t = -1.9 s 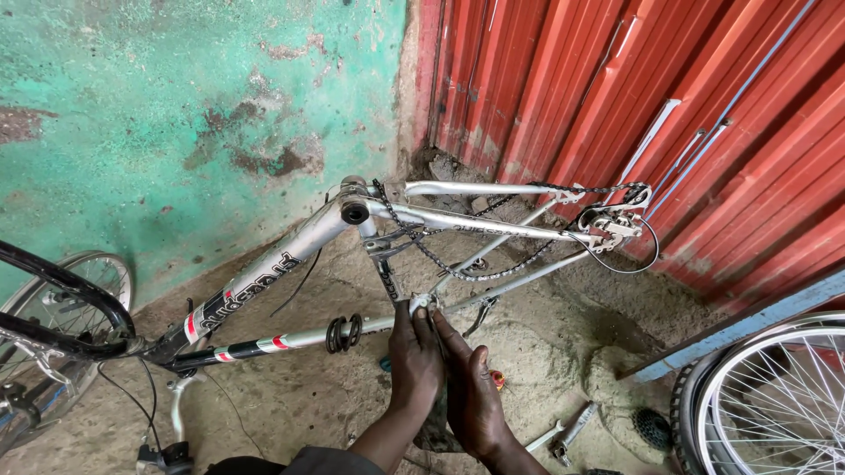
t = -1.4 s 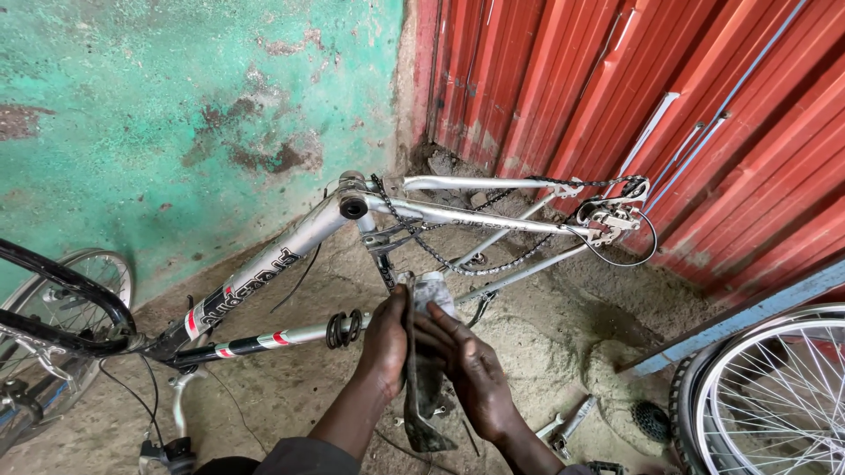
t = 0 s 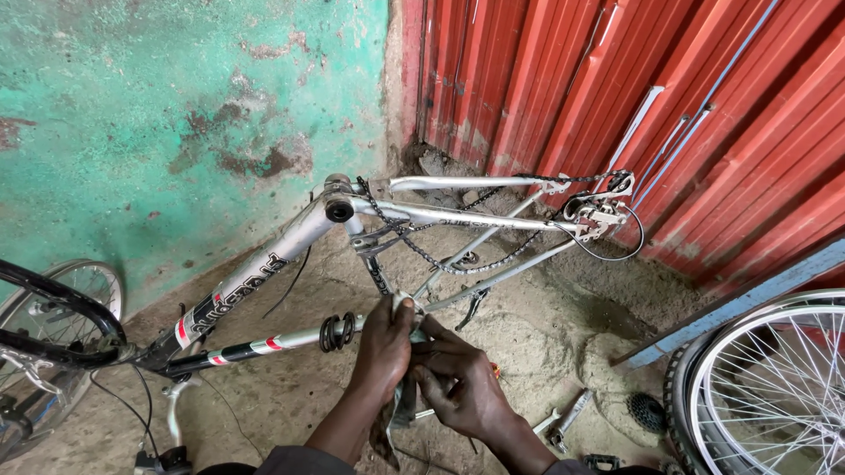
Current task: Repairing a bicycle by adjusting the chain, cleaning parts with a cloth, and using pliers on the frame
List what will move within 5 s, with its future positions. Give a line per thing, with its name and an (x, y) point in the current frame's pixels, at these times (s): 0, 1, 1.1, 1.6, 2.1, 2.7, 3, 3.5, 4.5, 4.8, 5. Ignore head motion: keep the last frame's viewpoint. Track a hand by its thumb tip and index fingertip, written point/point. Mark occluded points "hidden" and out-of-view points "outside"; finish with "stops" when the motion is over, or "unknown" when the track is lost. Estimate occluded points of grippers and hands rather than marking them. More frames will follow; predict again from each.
dirty grey cloth rag: (399, 389) (465, 392) (466, 395) outside (401, 465) stops
yellow oil bottle with red cap: (494, 371) (494, 371) (494, 371) (494, 371) (494, 371) (487, 378) (515, 363) (654, 439) outside outside hidden
left hand: (410, 302)/(406, 311) (440, 365)/(444, 350) (440, 362)/(439, 346) (407, 411)/(401, 413) (425, 393)/(417, 375) (420, 384)/(419, 365) (440, 402)/(438, 385) (632, 396)/(626, 377) outside outside/(691, 446) (522, 325)/(521, 317)
right hand: (420, 381)/(420, 390) (449, 354)/(451, 352) (457, 347)/(447, 358) outside/(443, 461) (482, 392)/(512, 388) (478, 387)/(497, 379) (515, 380)/(513, 350) (637, 461)/(660, 445) outside outside outside

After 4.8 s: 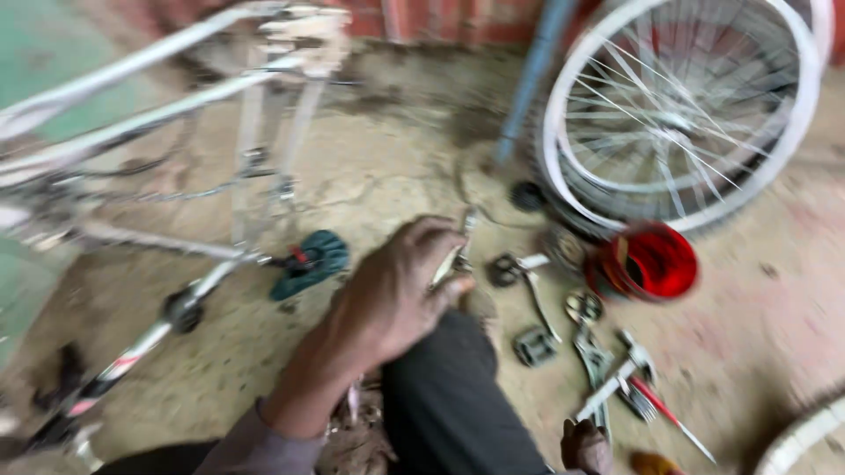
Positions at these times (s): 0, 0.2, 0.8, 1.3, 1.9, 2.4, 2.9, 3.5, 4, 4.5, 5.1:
dirty grey cloth rag: (357, 409) (357, 409) (357, 409) (357, 409) (357, 409) (357, 409) (345, 424) (154, 386) (126, 382) (102, 382) (71, 296)
bicycle chain: (158, 197) (158, 197) (158, 197) (104, 221) (2, 238) outside stops
left hand: (463, 287)/(460, 249) (220, 244)/(217, 234) (51, 248)/(58, 243) (27, 211)/(28, 213) (18, 212)/(20, 217) (202, 321)/(194, 293) (193, 358)/(185, 321) (156, 362)/(172, 327) (102, 326)/(89, 323) (109, 296)/(129, 287) outside
right hand: (570, 445)/(578, 439) (523, 337)/(523, 335) (163, 261)/(177, 233) (147, 237)/(153, 212) (145, 241)/(149, 235) (229, 292)/(223, 278) (325, 379)/(325, 368) (176, 337)/(167, 327) (113, 333)/(147, 311) (51, 301)/(42, 277) (85, 219)/(73, 209)

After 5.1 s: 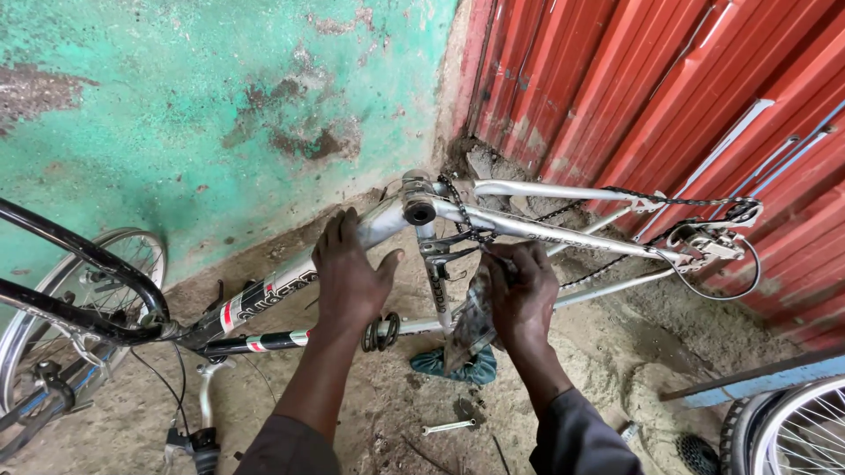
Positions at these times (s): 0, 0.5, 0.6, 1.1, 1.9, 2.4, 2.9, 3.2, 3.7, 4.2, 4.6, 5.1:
dirty grey cloth rag: (473, 317) (456, 310) (451, 317) (453, 339) (504, 351) (461, 344) (491, 326) (488, 324) (486, 319) (473, 314) (460, 313) (423, 288)
bicycle chain: (475, 235) (475, 235) (475, 235) (475, 235) (475, 235) (475, 235) (475, 235) (509, 272) (509, 245) stops
left hand: (395, 250)/(354, 214) (403, 252)/(363, 217) (404, 254)/(363, 217) (418, 249)/(394, 232) (457, 296)/(444, 292) (430, 268)/(423, 251) (477, 263)/(483, 249) (471, 266)/(470, 255) (463, 265)/(468, 250) (478, 246)/(469, 248) (456, 258)/(448, 258) (415, 265)/(409, 265)
right hand: (484, 260)/(489, 252) (470, 258)/(464, 254) (461, 261)/(454, 259) (475, 269)/(481, 260) (494, 297)/(488, 272) (486, 296)/(499, 302) (498, 285)/(508, 291) (507, 275)/(495, 265) (504, 259)/(504, 260) (503, 263)/(503, 265) stops

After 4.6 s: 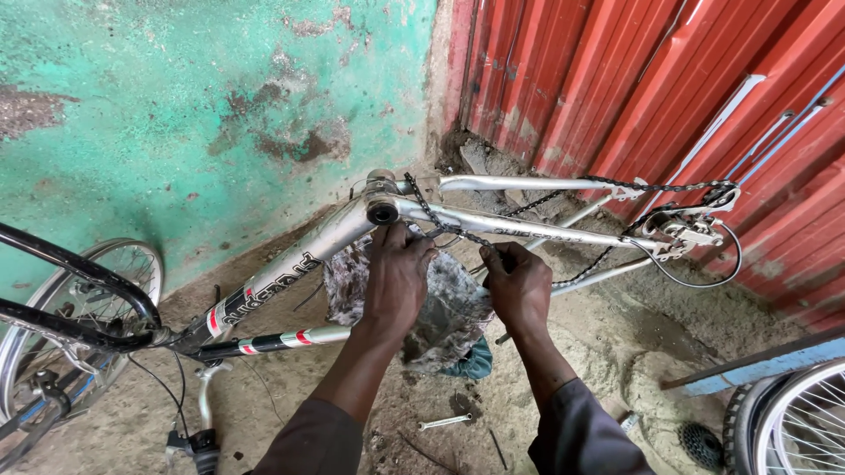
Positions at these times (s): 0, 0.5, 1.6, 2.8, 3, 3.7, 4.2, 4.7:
dirty grey cloth rag: (436, 306) (401, 282) (448, 291) (410, 299) (401, 333) (431, 325) (446, 333) (454, 291)
bicycle chain: (473, 237) (474, 242) (477, 255) (452, 249) stops
left hand: (437, 251)/(430, 251) (397, 260)/(392, 261) (443, 247)/(438, 248) (392, 273)/(386, 272) (378, 265)/(376, 264) (417, 291)/(404, 285) (428, 255)/(434, 225) (434, 233)/(430, 228)
right hand: (486, 253)/(486, 256) (486, 255)/(486, 259) (475, 266)/(474, 267) (437, 308)/(441, 273) (431, 301)/(441, 294) (421, 277)/(423, 271) (451, 267)/(443, 276) (481, 255)/(472, 269)

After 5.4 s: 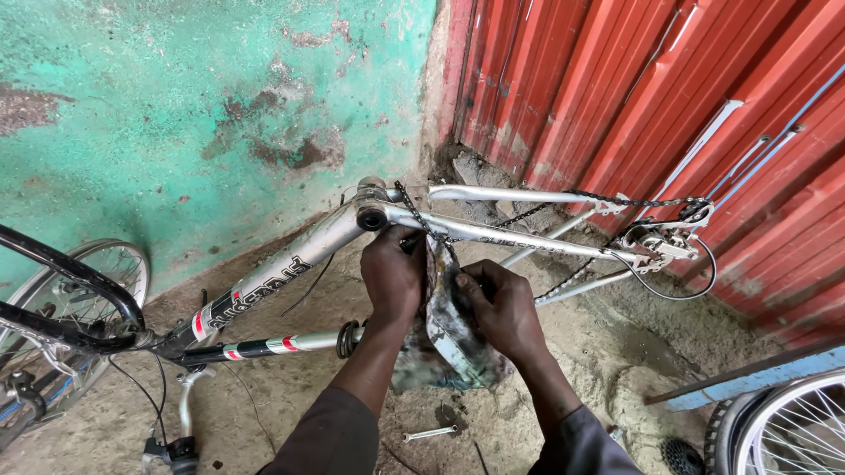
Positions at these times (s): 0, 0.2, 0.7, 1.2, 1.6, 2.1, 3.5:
dirty grey cloth rag: (449, 317) (447, 308) (440, 319) (436, 313) (436, 310) (443, 313) (346, 418)
bicycle chain: (449, 251) (450, 252) (444, 254) (445, 257) (443, 256) (449, 264) (454, 274)
left hand: (424, 243)/(420, 237) (417, 244)/(413, 241) (420, 247)/(418, 240) (415, 239)/(415, 238) (416, 240)/(413, 238) (420, 246)/(417, 239) (374, 377)/(374, 369)
right hand: (461, 281)/(458, 283) (460, 284)/(458, 284) (456, 287)/(462, 292) (455, 287)/(464, 292) (457, 285)/(467, 293) (466, 298)/(472, 291) (469, 280)/(483, 260)

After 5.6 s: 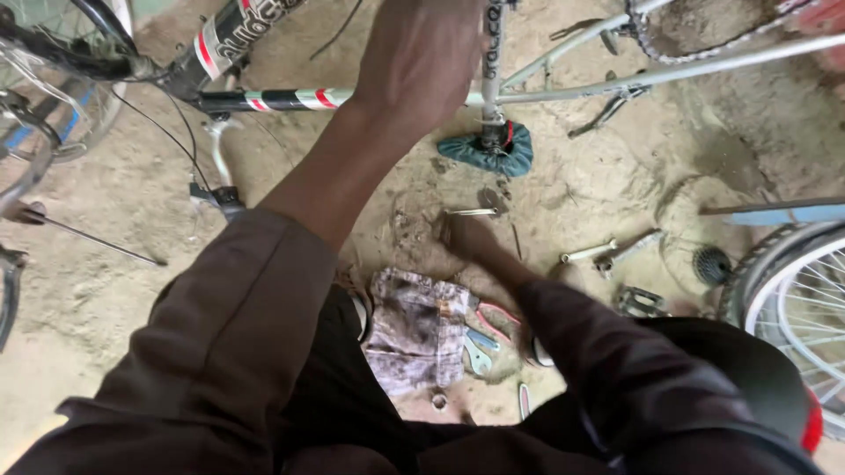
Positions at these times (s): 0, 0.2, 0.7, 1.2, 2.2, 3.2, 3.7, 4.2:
loose black gear cable: (341, 29) (341, 29) (341, 29) (341, 29) (356, 12) outside outside outside
left hand: (463, 61)/(455, 60) (486, 100)/(475, 100) (448, 149)/(429, 141) outside/(346, 8) outside outside outside outside
right hand: (430, 244)/(440, 235) (406, 344)/(412, 307) (449, 225)/(448, 200) outside outside outside outside outside

